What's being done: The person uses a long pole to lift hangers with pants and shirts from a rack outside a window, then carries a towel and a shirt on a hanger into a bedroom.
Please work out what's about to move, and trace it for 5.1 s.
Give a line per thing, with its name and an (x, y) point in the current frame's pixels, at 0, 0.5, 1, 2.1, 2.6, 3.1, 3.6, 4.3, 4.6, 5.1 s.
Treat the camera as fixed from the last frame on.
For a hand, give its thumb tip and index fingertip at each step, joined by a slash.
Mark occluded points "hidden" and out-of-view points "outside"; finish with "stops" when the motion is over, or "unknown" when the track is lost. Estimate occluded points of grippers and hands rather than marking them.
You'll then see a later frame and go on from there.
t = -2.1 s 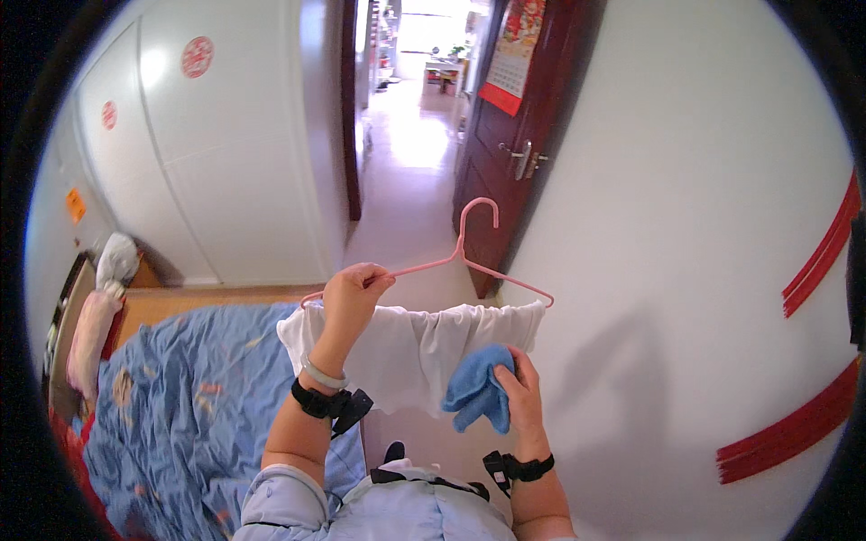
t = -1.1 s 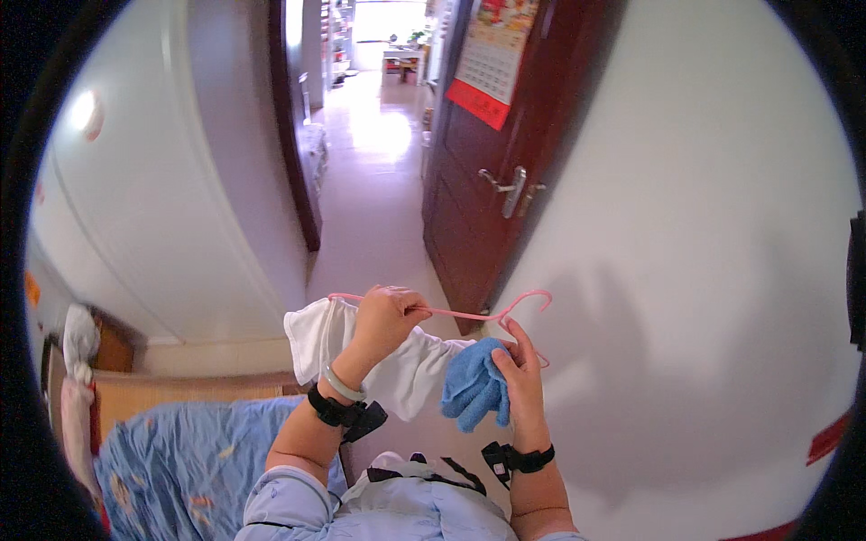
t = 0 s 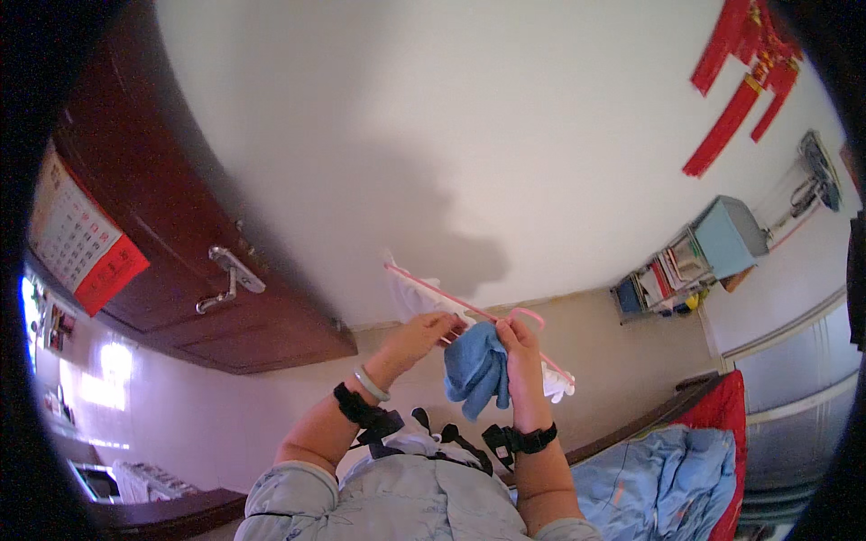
white garment on a pink hanger: (436, 308) (436, 365) (321, 463) (179, 446) (128, 409) (110, 373) (88, 374) (76, 418) (74, 422) (70, 422)
blue towel: (476, 367) (441, 439) outside (160, 514) (122, 463) (106, 429) (81, 417) (69, 418) (68, 419) hidden
left hand: (453, 316)/(461, 325) (488, 393)/(503, 407) (368, 474)/(379, 488) (183, 493)/(191, 502) (129, 455)/(140, 470) (105, 430)/(114, 447) (87, 421)/(97, 435) (82, 420)/(81, 422) (79, 430)/(80, 435) (78, 441)/(78, 444)
right hand: (502, 323)/(495, 331) (478, 423)/(490, 408) outside (153, 531)/outside (120, 482)/(133, 479) (102, 440)/(112, 442) (76, 426)/(82, 422) (68, 428)/(75, 432) unknown

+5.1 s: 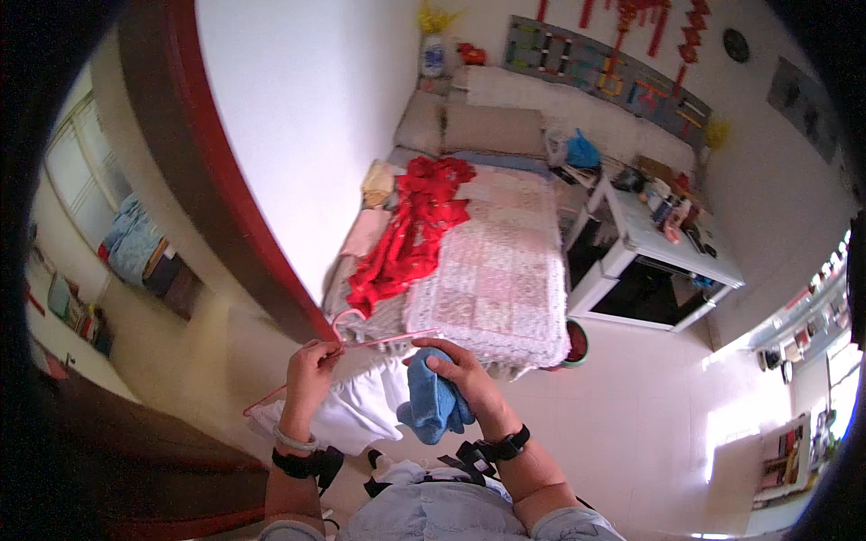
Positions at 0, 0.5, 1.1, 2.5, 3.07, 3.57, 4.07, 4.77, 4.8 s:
white garment on a pink hanger: (355, 403) (456, 353) (538, 323) (590, 352) (599, 324) (598, 331) (518, 332) (416, 267) (410, 271)
blue towel: (433, 398) (607, 392) (665, 323) (698, 307) (712, 312) (701, 309) (660, 291) (562, 264) (559, 264)
left hand: (337, 357)/(337, 350) (491, 310)/(486, 310) (607, 255)/(599, 259) (661, 288)/(655, 290) (674, 278)/(669, 280) (670, 269)/(663, 271) (590, 259)/(588, 256) (409, 155)/(400, 146) (409, 164)/(400, 155)
right hand: (429, 361)/(415, 345) (617, 359)/(597, 352) (668, 299)/(656, 296) (703, 295)/(696, 296) (719, 301)/(709, 302) (708, 295)/(699, 296) (665, 272)/(654, 277) (567, 246)/(561, 251) (564, 246)/(558, 251)

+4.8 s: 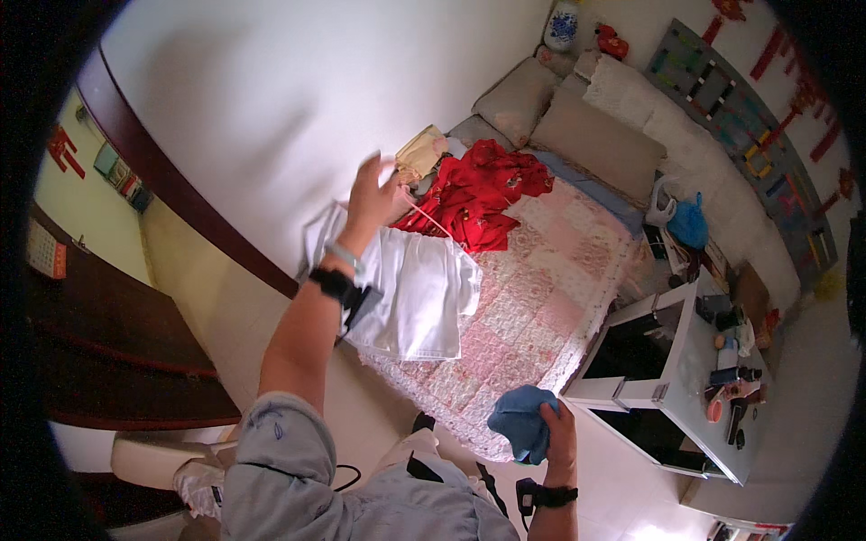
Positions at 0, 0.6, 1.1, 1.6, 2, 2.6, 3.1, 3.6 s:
blue towel: (522, 422) (504, 418) (584, 504) (607, 531) (652, 494) (686, 479) (723, 455) (742, 440)
left hand: (396, 183)/(389, 164) (469, 414)/(477, 416) (577, 511)/(585, 499) (613, 516)/(618, 512) (649, 468)/(649, 457) (680, 479)/(681, 470) (725, 457)/(721, 448) (743, 443)/(740, 433)
right hand: (545, 405)/(539, 399) (511, 421)/(514, 404) (579, 526)/(591, 510) outside/(620, 539) (669, 514)/(668, 510) (703, 482)/(702, 475) (725, 445)/(734, 436) (726, 437)/(731, 428)

